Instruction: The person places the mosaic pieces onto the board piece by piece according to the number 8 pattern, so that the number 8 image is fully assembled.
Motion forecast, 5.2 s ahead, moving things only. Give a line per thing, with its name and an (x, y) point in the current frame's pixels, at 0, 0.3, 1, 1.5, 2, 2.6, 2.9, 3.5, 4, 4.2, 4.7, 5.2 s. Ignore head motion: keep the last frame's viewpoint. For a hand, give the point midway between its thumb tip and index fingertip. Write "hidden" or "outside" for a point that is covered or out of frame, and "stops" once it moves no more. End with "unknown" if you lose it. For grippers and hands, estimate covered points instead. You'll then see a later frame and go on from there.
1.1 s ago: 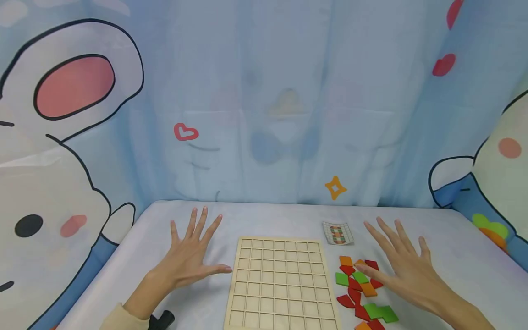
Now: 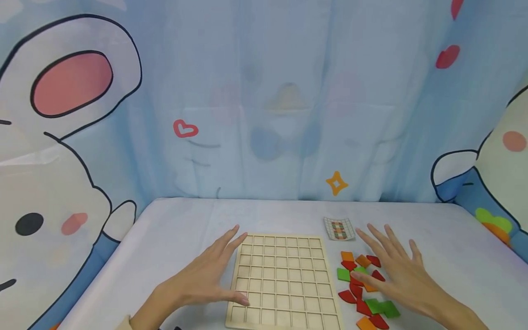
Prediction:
red quarter-circle piece: (347, 296) (347, 296) (347, 296) (347, 296) (347, 296) (345, 296) (347, 296) (336, 277) (296, 258) (282, 254) (270, 248) (270, 250)
left hand: (263, 261) (262, 268) (255, 277) (254, 279) unknown
right hand: (366, 248) (362, 252) (349, 275) (350, 285) (354, 297) (355, 295) (355, 296) (342, 280) (306, 260) (296, 253) (285, 243) (283, 245)

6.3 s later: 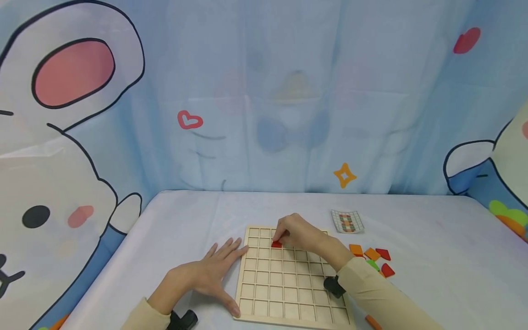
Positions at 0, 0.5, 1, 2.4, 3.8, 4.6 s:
orange square piece: (372, 323) (372, 323) (372, 323) (374, 322) (337, 282) (291, 240)
right hand: (290, 239) (294, 245) (339, 284) (377, 321) (346, 280) (302, 235)

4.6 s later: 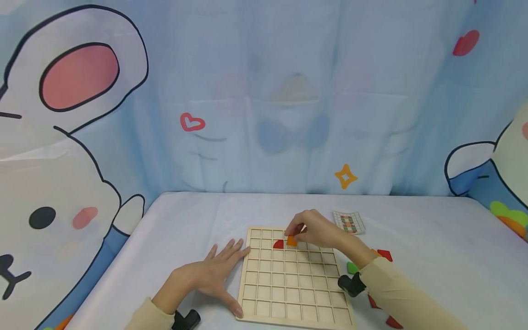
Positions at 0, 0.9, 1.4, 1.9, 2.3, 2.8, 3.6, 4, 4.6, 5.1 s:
right hand: (304, 235) (301, 239) (301, 239) (300, 240) (301, 240) (306, 245) (374, 296) stops

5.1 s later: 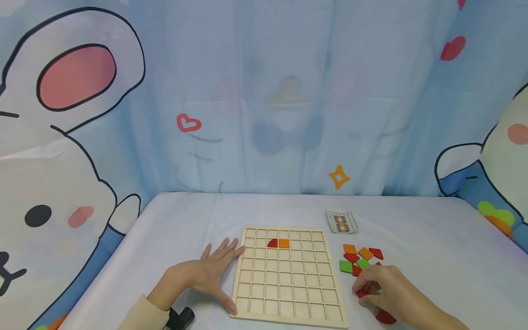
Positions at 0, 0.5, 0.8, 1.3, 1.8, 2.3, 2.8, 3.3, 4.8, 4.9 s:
red quarter-circle piece: (362, 293) (358, 295) (359, 295) (360, 296) (347, 277) (315, 249) (303, 240) (296, 243) stops
right hand: (366, 292) (364, 291) (365, 293) (364, 293) (354, 278) (322, 248) (313, 235) (306, 238) (307, 241) (308, 243)

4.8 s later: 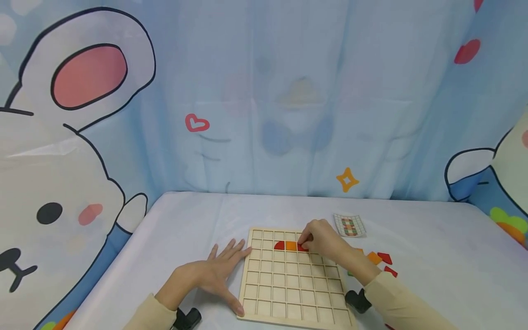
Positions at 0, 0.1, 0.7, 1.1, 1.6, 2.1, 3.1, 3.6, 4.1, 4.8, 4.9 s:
green square piece: (351, 273) (351, 273) (351, 273) (351, 273) (352, 271) (352, 271) (309, 254) (280, 251) (279, 254) stops
right hand: (314, 244) (315, 246) (348, 266) (361, 270) (361, 268) (361, 268) (320, 252) (292, 246) stops

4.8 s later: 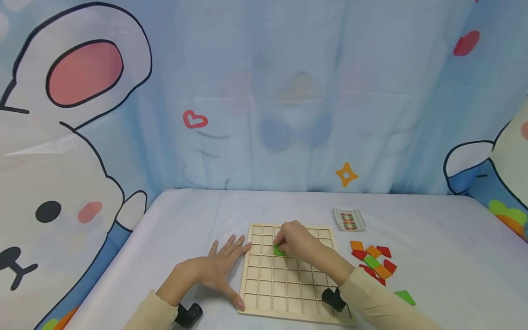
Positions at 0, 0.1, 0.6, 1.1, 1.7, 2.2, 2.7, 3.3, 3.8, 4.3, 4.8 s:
green square piece: (391, 300) (391, 300) (391, 300) (391, 300) (391, 300) (391, 300) (389, 301) (389, 301) (366, 281) (320, 254) (305, 252)
right hand: (291, 246) (291, 245) (293, 246) (321, 258) (387, 293) (393, 297) (392, 297) (392, 297) (373, 278) (329, 251) (313, 248)

